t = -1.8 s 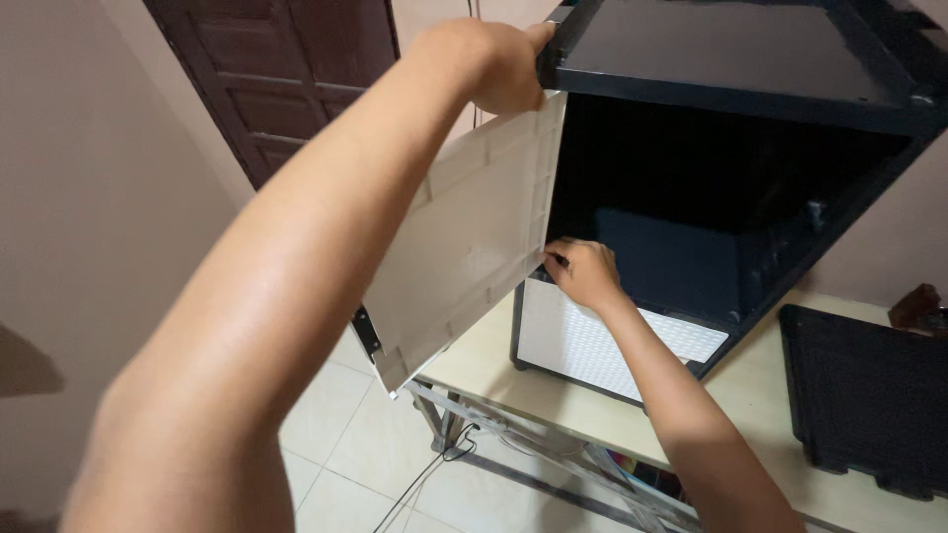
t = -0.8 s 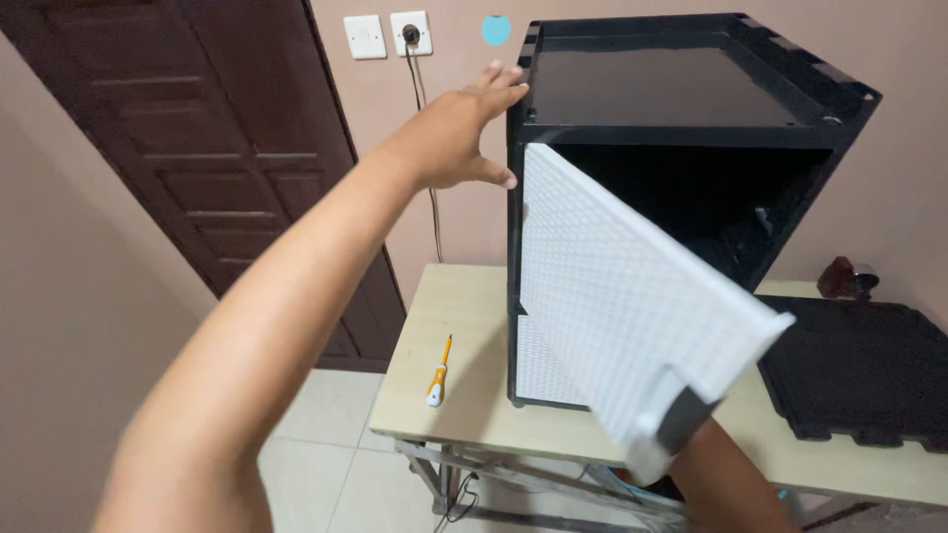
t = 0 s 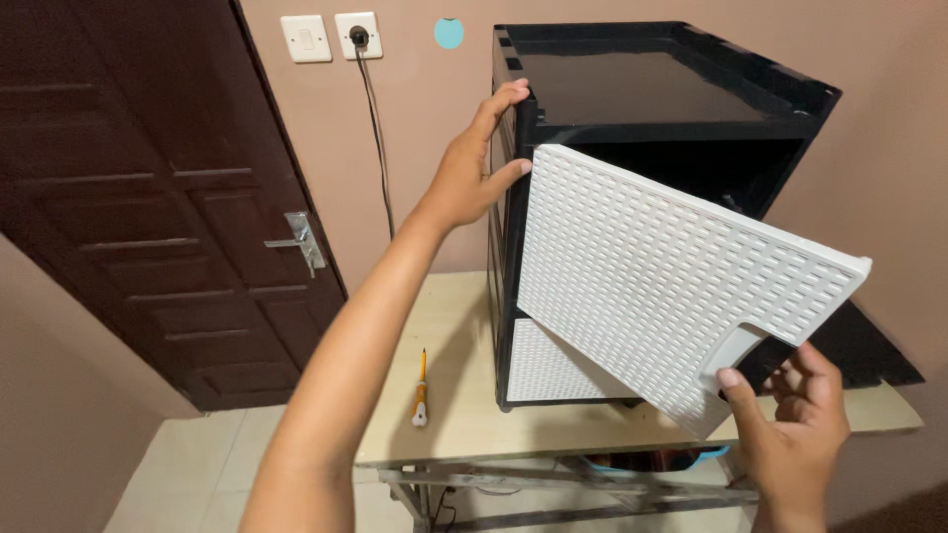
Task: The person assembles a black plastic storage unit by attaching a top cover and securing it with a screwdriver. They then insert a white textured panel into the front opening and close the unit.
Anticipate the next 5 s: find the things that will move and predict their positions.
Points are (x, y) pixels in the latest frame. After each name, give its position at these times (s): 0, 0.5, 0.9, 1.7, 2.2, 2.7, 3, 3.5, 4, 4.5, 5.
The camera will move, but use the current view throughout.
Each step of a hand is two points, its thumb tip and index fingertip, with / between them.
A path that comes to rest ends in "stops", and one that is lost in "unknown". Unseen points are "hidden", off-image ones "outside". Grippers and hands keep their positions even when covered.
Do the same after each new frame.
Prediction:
white textured door panel: (670, 274) (650, 303) (683, 274) (682, 271) (566, 320) (575, 324) (575, 326) (563, 324) (556, 328) (596, 317) (675, 279)
left hand: (526, 168)/(523, 93) (533, 171)/(529, 97) (533, 169)/(529, 99) (538, 166)/(535, 91) (538, 184)/(569, 164) (535, 183)/(570, 159) (537, 186)/(567, 165) (534, 186)/(558, 167) (529, 188)/(558, 166) (556, 290)/(548, 227) (595, 385)/(561, 321)
right hand: (734, 374)/(785, 345) (698, 427)/(737, 408) (768, 346)/(790, 331) (758, 372)/(783, 354) (568, 384)/(533, 387) (566, 387)/(526, 382) (563, 399)/(523, 384) (552, 395)/(525, 381) (549, 393)/(522, 381) (640, 422)/(634, 383) (760, 353)/(778, 349)

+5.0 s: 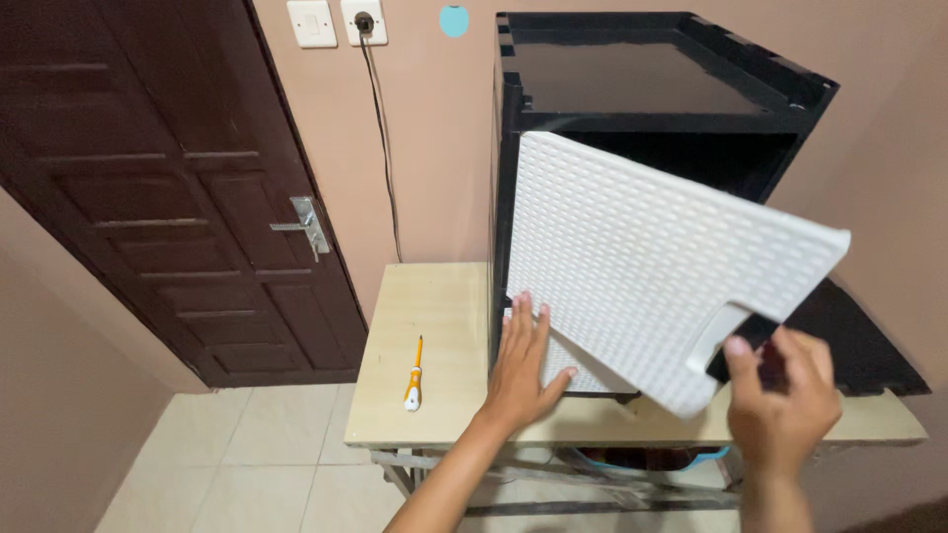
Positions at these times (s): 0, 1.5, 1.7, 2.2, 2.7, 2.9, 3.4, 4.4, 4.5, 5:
white textured door panel: (655, 264) (629, 227) (628, 224) (626, 224) (625, 222) (627, 220) (621, 222) (619, 211) (619, 211) (637, 209)
left hand: (572, 368)/(539, 304) (728, 130)/(711, 73) (729, 126)/(707, 87) (725, 124)/(706, 94) (728, 127)/(707, 97) (735, 131)/(708, 95) (728, 153)/(706, 94) (600, 277)/(570, 234) (576, 256)/(509, 222) (537, 203)/(488, 161)
right hand: (735, 340)/(754, 336) (679, 311)/(675, 306) (675, 310)/(672, 305) (675, 304)/(676, 301) (679, 299)/(678, 297) (682, 291)/(686, 292) (705, 238)/(709, 229) (703, 253)/(738, 227) (720, 222)/(767, 191) (779, 155)/(755, 140)

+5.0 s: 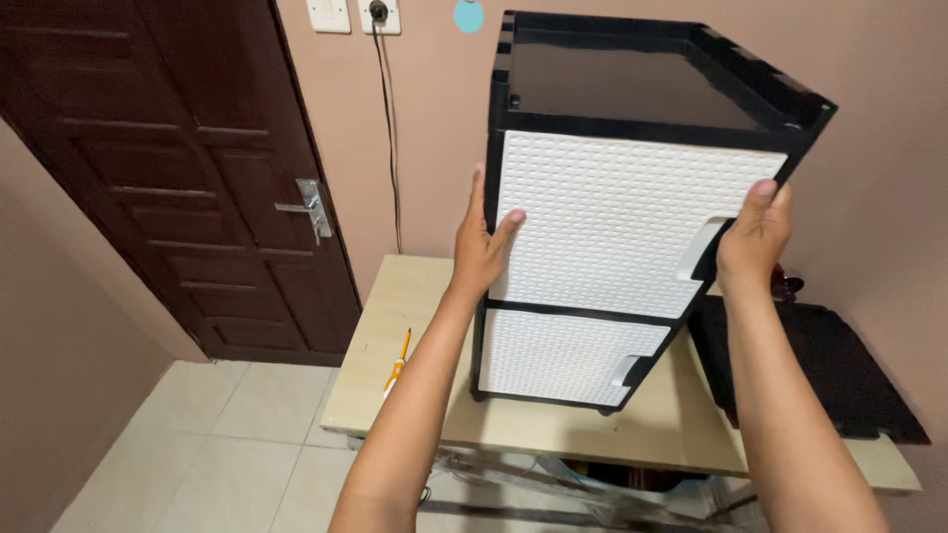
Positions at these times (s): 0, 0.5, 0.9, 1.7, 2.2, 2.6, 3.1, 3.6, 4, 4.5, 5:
white textured door panel: (622, 225) (622, 226) (612, 233) (598, 223) (593, 223) (594, 225) (581, 228) (582, 229) (582, 229) (573, 234) (576, 245)
black plastic storage cabinet: (622, 204) (618, 208) (611, 215) (589, 241) (585, 241) (590, 234) (584, 214) stops
left hand: (521, 209)/(480, 163) (498, 295)/(473, 262) (490, 296)/(469, 266) (486, 308)/(462, 273) (484, 308)/(461, 275) (482, 304)/(462, 274) (499, 289)/(466, 263) (525, 293)/(462, 267) (705, 309)/(689, 265) (724, 268)/(694, 272) (719, 290)/(696, 293)
right hand: (767, 184)/(749, 168) (704, 281)/(698, 269) (698, 285)/(683, 289) (673, 307)/(672, 287) (670, 311)/(667, 288) (669, 311)/(665, 290) (667, 311)/(659, 303) (681, 297)/(698, 280) (762, 196)/(813, 151) (760, 165)/(815, 108) (750, 188)/(810, 114)

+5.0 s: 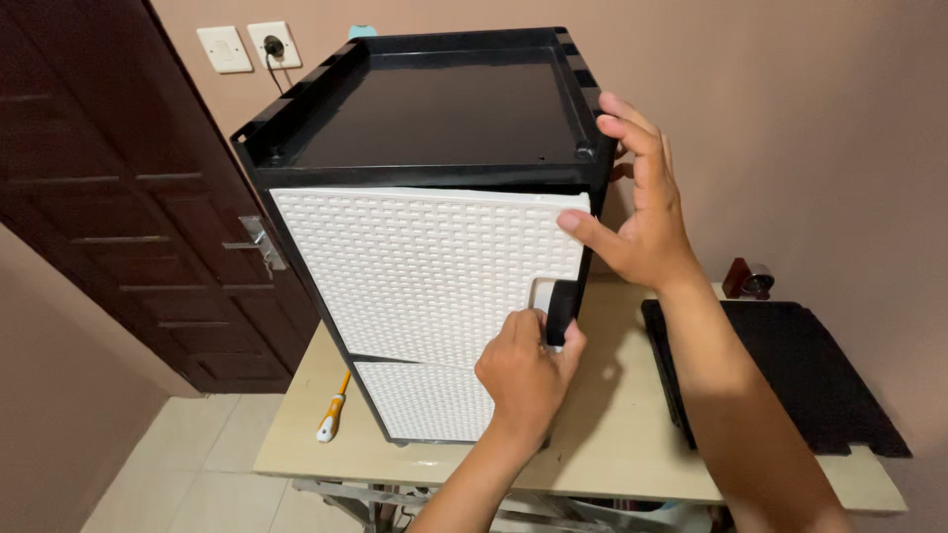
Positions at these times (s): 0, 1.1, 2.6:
white textured door panel: (437, 278) (233, 330) (434, 294)
left hand: (573, 324)/(544, 331) outside/(85, 520) (548, 437)/(522, 368)
right hand: (560, 215)/(608, 123) (545, 335)/(581, 288) (571, 357)/(568, 324)

